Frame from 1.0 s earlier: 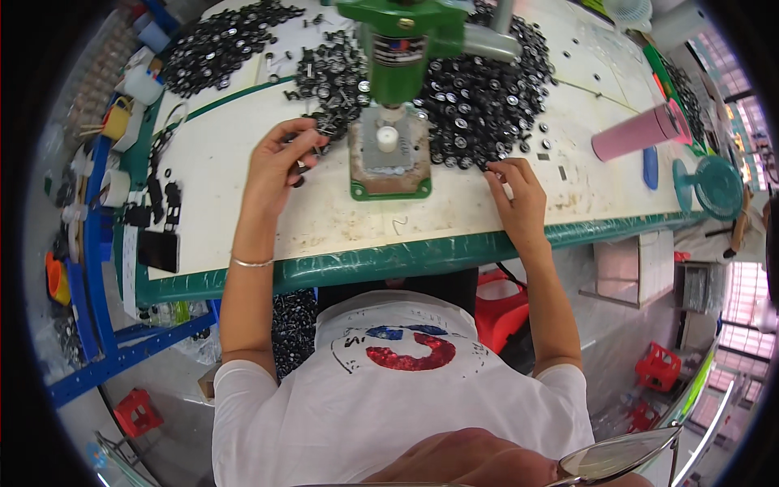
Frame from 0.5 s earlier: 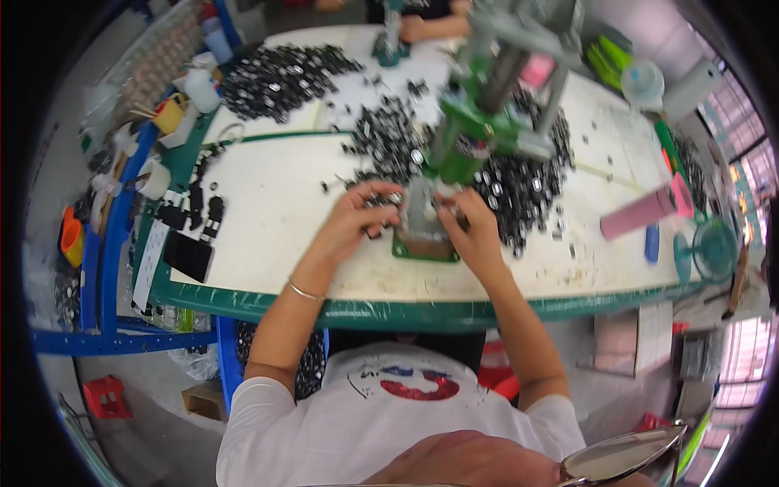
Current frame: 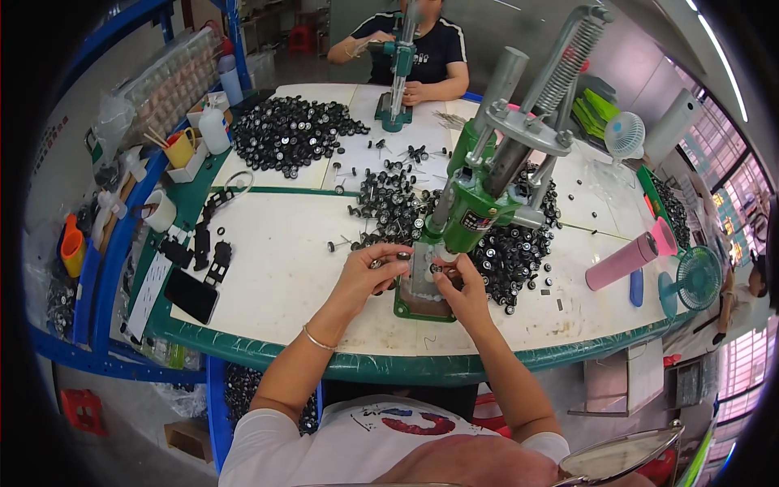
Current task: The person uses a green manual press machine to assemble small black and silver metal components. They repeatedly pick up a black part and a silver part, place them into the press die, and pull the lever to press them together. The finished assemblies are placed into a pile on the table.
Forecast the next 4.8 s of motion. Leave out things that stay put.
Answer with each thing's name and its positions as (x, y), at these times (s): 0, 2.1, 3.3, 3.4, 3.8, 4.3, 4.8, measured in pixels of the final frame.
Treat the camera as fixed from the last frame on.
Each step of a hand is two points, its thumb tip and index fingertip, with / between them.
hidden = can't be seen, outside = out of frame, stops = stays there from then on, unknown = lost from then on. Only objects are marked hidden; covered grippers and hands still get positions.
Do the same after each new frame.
metal press lever with red knob: (564, 112) (546, 202) (596, 266) (605, 278) (579, 225) (547, 170) (543, 190)
bunch of black wheel-and-axle sets: (379, 274) hidden hidden hidden hidden (325, 273) hidden
black wheel with silver axle: (403, 257) (434, 257) (431, 259) (433, 259) (439, 256) (332, 261) hidden
small black toy wheel: (435, 269) (436, 270) (436, 270) (436, 270) (436, 270) (334, 279) hidden
left hand: (403, 270)/(409, 254) (436, 262)/(435, 257) (432, 265)/(429, 260) (434, 265)/(432, 260) (443, 267)/(440, 252) (332, 242)/(338, 238) (241, 379)/(243, 369)
right hand: (437, 277)/(441, 267) (594, 71)/(575, 79) unknown

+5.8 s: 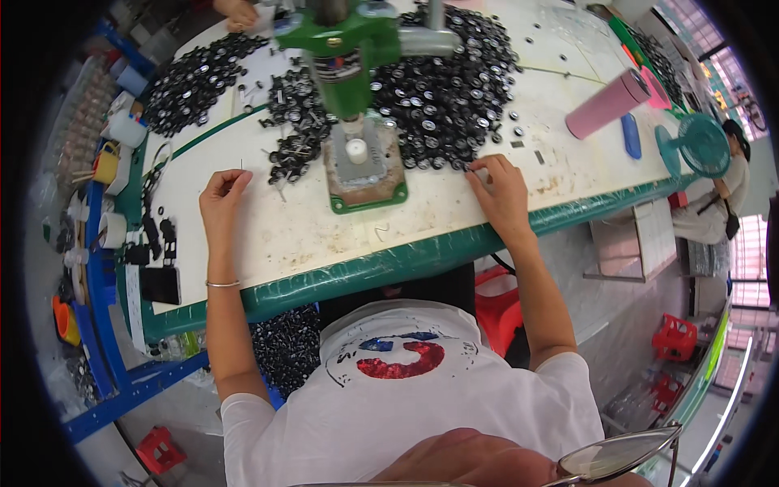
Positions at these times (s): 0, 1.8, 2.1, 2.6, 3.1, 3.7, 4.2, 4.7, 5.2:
metal press lever with red knob: (436, 12) (436, 12) (436, 12) (436, 12) (436, 12) (436, 12) (416, 0) (377, 3) outside
black wheel with silver axle: (240, 174) (329, 127) (341, 126) (344, 126) (347, 124) (368, 129) (359, 133) stops
small black toy wheel: (469, 168) (355, 146) (359, 140) (358, 143) stops
left hand: (247, 176)/(243, 174) (330, 138)/(330, 129) (338, 138)/(336, 130) (339, 129)/(339, 121) (342, 127)/(344, 117) (369, 135)/(368, 126) (364, 136)/(363, 128) (363, 139)/(362, 132) (361, 142)/(361, 136)
right hand: (473, 177)/(479, 169) (356, 138)/(354, 133) (361, 138)/(360, 131) (348, 137)/(353, 133) (355, 137)/(357, 133) (490, 9)/(469, 6) unknown

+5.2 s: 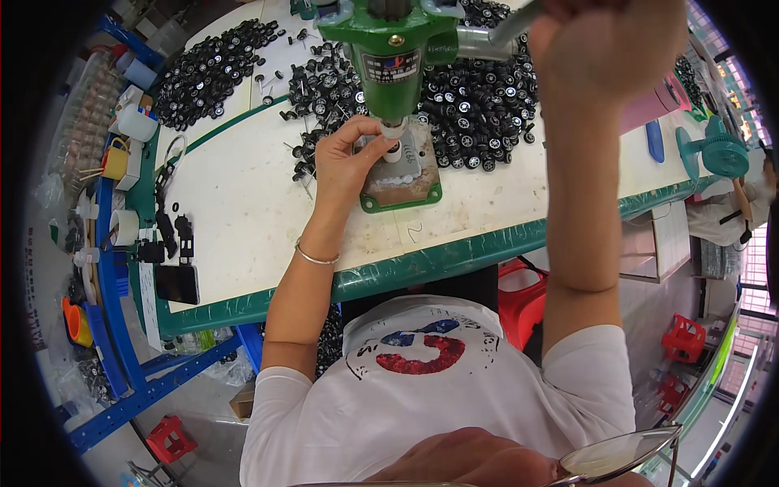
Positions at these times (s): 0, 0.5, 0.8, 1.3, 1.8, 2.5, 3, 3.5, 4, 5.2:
metal press lever with red knob: (526, 17) outside outside (500, 1) outside outside outside outside outside outside
black wheel with silver axle: (391, 134) (395, 130) (396, 130) (326, 144) (262, 199) (282, 179) (272, 182) (367, 136) (348, 142) (365, 144)
black wheel with silver axle: hidden hidden hidden hidden hidden (303, 175) (300, 167) (400, 128) (386, 131) (397, 135)
small black toy wheel: hidden hidden hidden hidden (528, 134) (411, 146) (380, 151) stops
left hand: (393, 140)/(392, 134) (398, 139)/(391, 115) (401, 139)/(394, 116) (319, 128)/(318, 119) (287, 193)/(278, 196) (304, 182)/(292, 181) (299, 174)/(295, 171) (398, 134)/(396, 125) stops

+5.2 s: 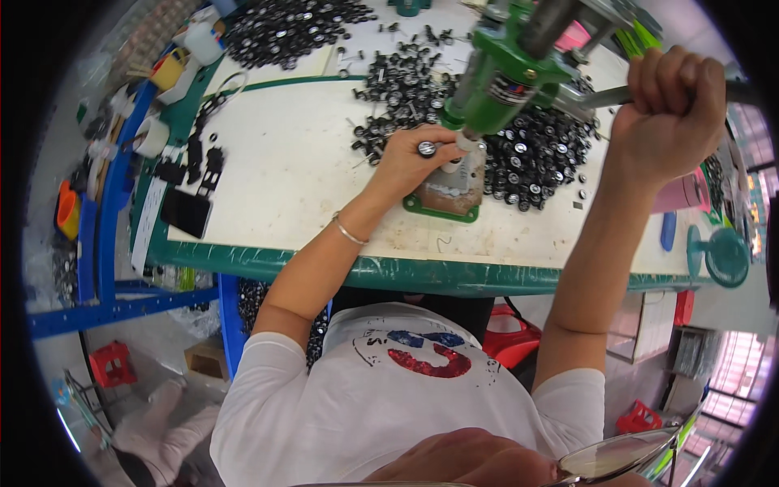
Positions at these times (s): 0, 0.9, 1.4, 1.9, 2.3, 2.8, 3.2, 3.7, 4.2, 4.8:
metal press lever with red knob: (639, 94) (600, 53) (600, 53) (600, 53) (600, 53) (600, 53) (598, 64) (608, 73) (618, 96) (598, 44)
black wheel with silver axle: (427, 149) (330, 127) (335, 121) (393, 145) (410, 150) (427, 144) (428, 140) (423, 142) (421, 149) (405, 126)
black wheel with silver axle: (459, 151) (387, 125) (349, 115) (405, 134) (428, 148) (443, 142) (444, 139) (439, 141) (437, 146) (417, 120)
black wheel with silver axle: hidden hidden (362, 113) (423, 132) (448, 140) (463, 145) (465, 146) (459, 147) (458, 152) (431, 117)
small black toy wheel: hidden hidden (545, 202) (457, 152) (456, 155) (455, 159) (455, 159) (455, 159) (455, 159) hidden
left hand: (459, 153)/(460, 143) (341, 133)/(347, 124) (364, 123)/(363, 116) (428, 145)/(429, 138) (443, 154)/(438, 146) (461, 156)/(460, 145) (464, 151)/(463, 140) (458, 153)/(458, 141) (456, 156)/(457, 143) (443, 128)/(442, 118)
right hand: (704, 56)/(684, 90) (560, 170)/(559, 166) (539, 207)/(547, 198) (455, 161)/(458, 149) (459, 168)/(465, 142) (595, 97)/(578, 84) outside unknown

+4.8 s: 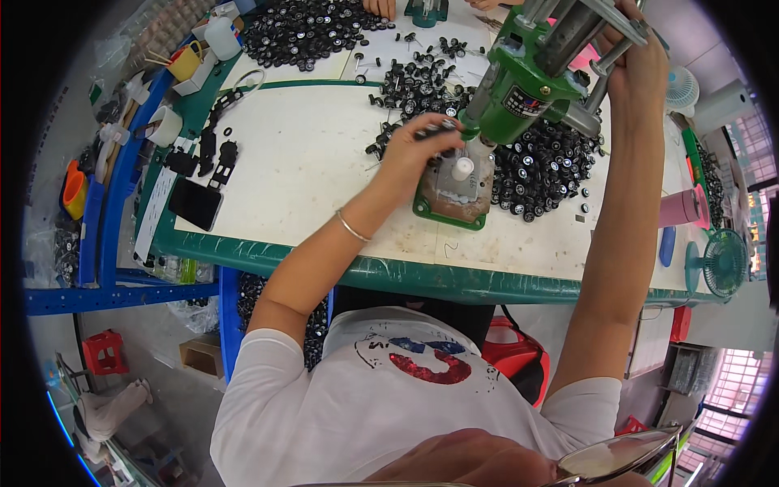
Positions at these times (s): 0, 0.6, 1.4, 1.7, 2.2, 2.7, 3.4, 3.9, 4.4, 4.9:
metal press lever with red knob: (609, 67) (610, 80) (610, 80) (610, 80) (610, 80) (610, 80) (604, 74) (618, 94) (631, 107) (666, 124)
bunch of black wheel-and-axle sets: hidden (371, 158) (412, 144) (417, 143) (421, 137) (447, 150) (447, 143) (443, 146) (444, 149) (456, 153)
black wheel with silver axle: hidden hidden (437, 122) (455, 122) (452, 138) (472, 151) (471, 154) (469, 158) (469, 159) (478, 155)
small black toy wheel: hidden hidden (538, 210) (539, 209) (469, 165) (469, 169) (464, 168) (464, 168) (464, 168) hidden
left hand: (458, 138)/(458, 128) (379, 165)/(373, 153) (433, 133)/(432, 128) (447, 141)/(449, 131) (449, 149)/(447, 142) (471, 164)/(466, 153) (476, 160)/(474, 150) (468, 162)/(467, 156) (468, 163)/(465, 157) (478, 165)/(479, 152)
right hand: (640, 8)/(623, 9) (612, 179)/(600, 174) (536, 215)/(541, 209) (534, 213)/(542, 205) (465, 178)/(469, 162) (471, 179)/(480, 158) (631, 1)/outside (675, 9)/(661, 26) (721, 86)/(692, 98) (712, 113)/(688, 137)

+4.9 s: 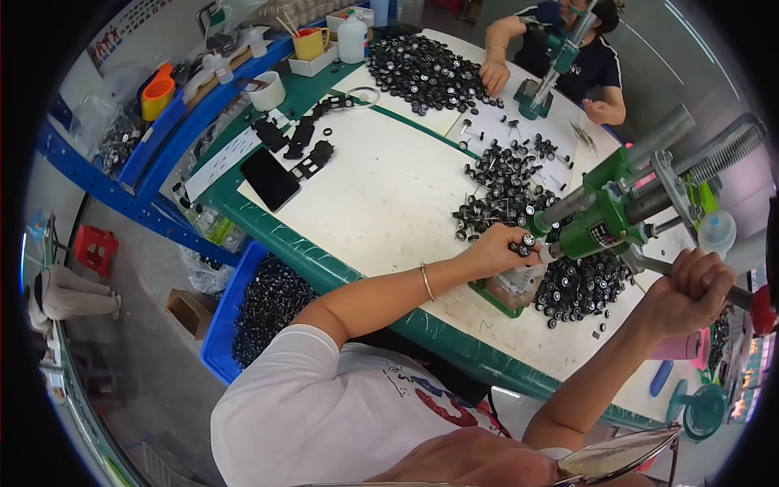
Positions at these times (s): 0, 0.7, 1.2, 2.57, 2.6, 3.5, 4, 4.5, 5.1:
metal press lever with red knob: (694, 280) (699, 278) (687, 300) (675, 206) (676, 209) (654, 236) stops
bunch of black wheel-and-axle sets: (522, 246) (534, 243) (531, 251) (289, 298) (289, 298) hidden hidden hidden hidden
black wheel with silver axle: hidden hidden hidden hidden hidden (460, 231) (481, 221) (489, 217) (531, 249)
small black toy wheel: hidden hidden hidden hidden hidden hidden (553, 318) (524, 259) (525, 260)
left hand: (537, 263)/(540, 252) (543, 262)/(544, 253) (542, 267)/(542, 255) (299, 311)/(297, 304) (290, 314)/(284, 307) (457, 237)/(459, 228) (485, 215)/(485, 211) (489, 224)/(494, 210) (523, 253)/(525, 247)
right hand: (731, 273)/(707, 289) (731, 252)/(709, 285) (728, 281)/(701, 310) (700, 169)/(690, 172) (701, 170)/(692, 172) (575, 331)/(581, 322) (547, 324)/(557, 316) (520, 267)/(527, 252) (562, 275)/(576, 258)

